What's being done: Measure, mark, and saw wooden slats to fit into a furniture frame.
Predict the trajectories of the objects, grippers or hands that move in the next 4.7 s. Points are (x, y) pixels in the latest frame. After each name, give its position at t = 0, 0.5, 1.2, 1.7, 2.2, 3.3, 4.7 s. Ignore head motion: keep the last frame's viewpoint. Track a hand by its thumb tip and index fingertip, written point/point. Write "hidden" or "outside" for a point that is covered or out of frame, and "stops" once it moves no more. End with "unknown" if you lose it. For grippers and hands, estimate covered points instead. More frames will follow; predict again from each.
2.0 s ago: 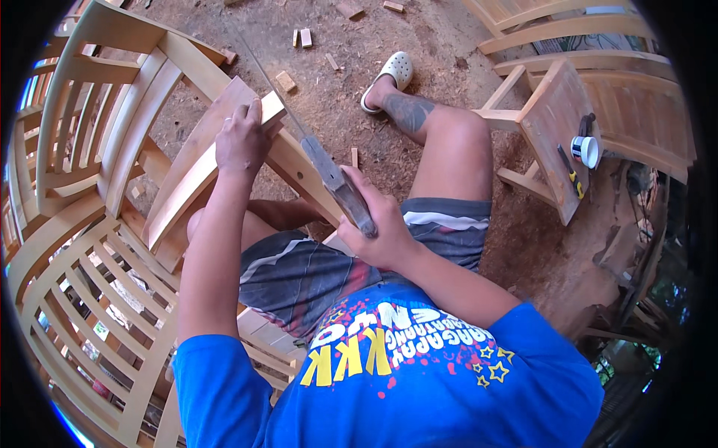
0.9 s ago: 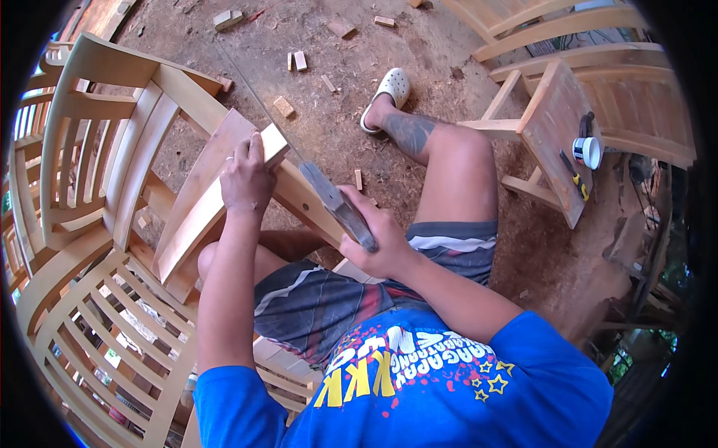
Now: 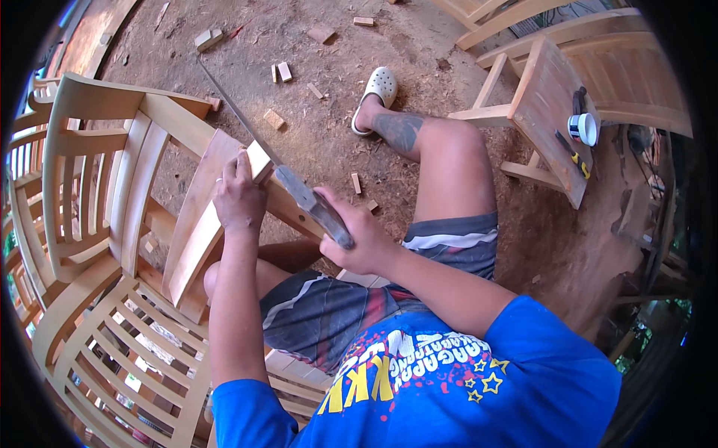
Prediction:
hand saw: (273, 160) (293, 115) (539, 119) (537, 112) (541, 102) (535, 107) (535, 107)
short pale wooden slat: (210, 226) (214, 223) (219, 234) (213, 244) (211, 232) (156, 217) (157, 224)
left hand: (265, 177)/(247, 151) (269, 166)/(244, 149) (286, 169)/(256, 142) (285, 174)/(268, 147) (232, 230)/(207, 199) (174, 216)/(159, 191) (175, 140)/(159, 137)
right hand: (337, 242)/(326, 191) (337, 191)/(338, 149) (573, 173)/(560, 185) (569, 157)/(555, 164) (557, 127)/(566, 119) (413, 108)/(413, 86) (419, 109)/(421, 95)

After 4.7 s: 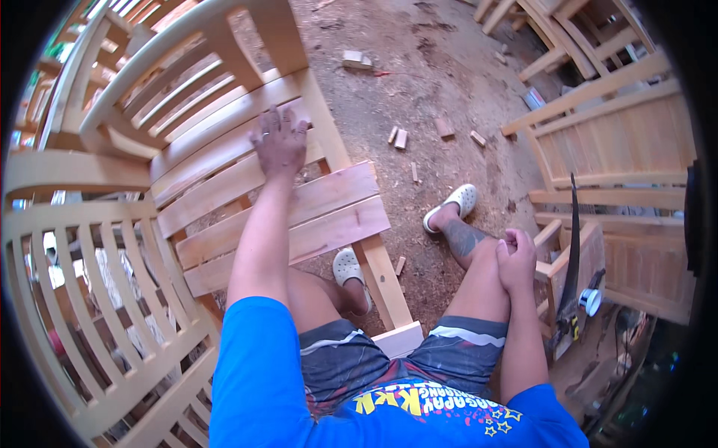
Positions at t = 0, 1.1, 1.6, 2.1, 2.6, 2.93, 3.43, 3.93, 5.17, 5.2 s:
metal combination square: (307, 409) (307, 409) (307, 409) (307, 409) (307, 409) (307, 409) (307, 409) (302, 400) (280, 398) (272, 403)
left hand: (305, 123)/(289, 106) (253, 196)/(232, 176) (281, 224)/(255, 199) (303, 221)/(281, 187) (310, 222)/(289, 189) (303, 225)/(283, 196) (290, 389)/(279, 383) (296, 398)/(288, 387) (274, 382)/(267, 377) (264, 384)/(257, 380)
right hand: (508, 244)/(513, 235) (504, 240)/(508, 235) (452, 226)/(460, 215) (399, 244)/(407, 212) (409, 261)/(408, 235) (415, 255)/(416, 236) (433, 246)/(434, 239) (496, 283)/(491, 276) (456, 300)/(454, 291) (442, 307)/(439, 297)

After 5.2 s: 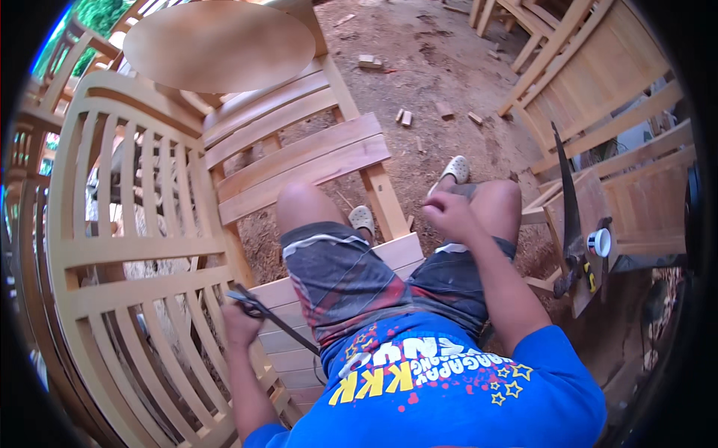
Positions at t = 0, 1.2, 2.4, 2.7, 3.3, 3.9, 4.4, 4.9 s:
metal combination square: (269, 316) (367, 130) (371, 122) (371, 124) (370, 123) (363, 128) (209, 194) (313, 348)
yellow pencil: hidden (410, 167) (384, 127) (390, 141) (381, 112) (443, 167) (435, 184) (432, 193)
left hand: (267, 309)/(260, 306) (360, 120)/(344, 118) (362, 124)/(356, 125) (361, 126)/(355, 127) (363, 124)/(356, 125) (354, 115)/(346, 118) (174, 168)/(181, 170) (291, 317)/(294, 319)
right hand: (434, 210)/(431, 205) (408, 170)/(411, 169) (380, 126)/(379, 121) (386, 137)/(384, 132) (375, 112)/(376, 112) (435, 167)/(433, 170) (432, 188)/(432, 189) (429, 197)/(432, 199)

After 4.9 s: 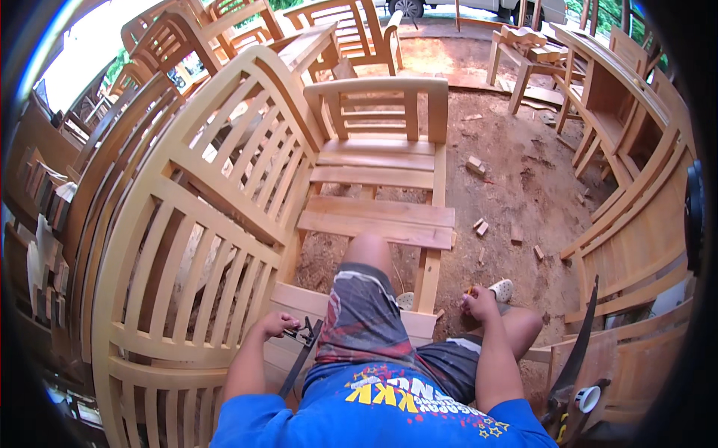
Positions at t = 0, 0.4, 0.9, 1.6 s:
yellow pencil: (469, 292) (469, 291) (468, 308) (457, 298)
left hand: (303, 321)/(303, 325) (300, 319)/(299, 313) (360, 235)/(374, 221) (348, 244)/(368, 231)
right hand: (465, 294)/(466, 297) (463, 296)/(466, 298) (466, 313)/(471, 311) (453, 303)/(460, 300)

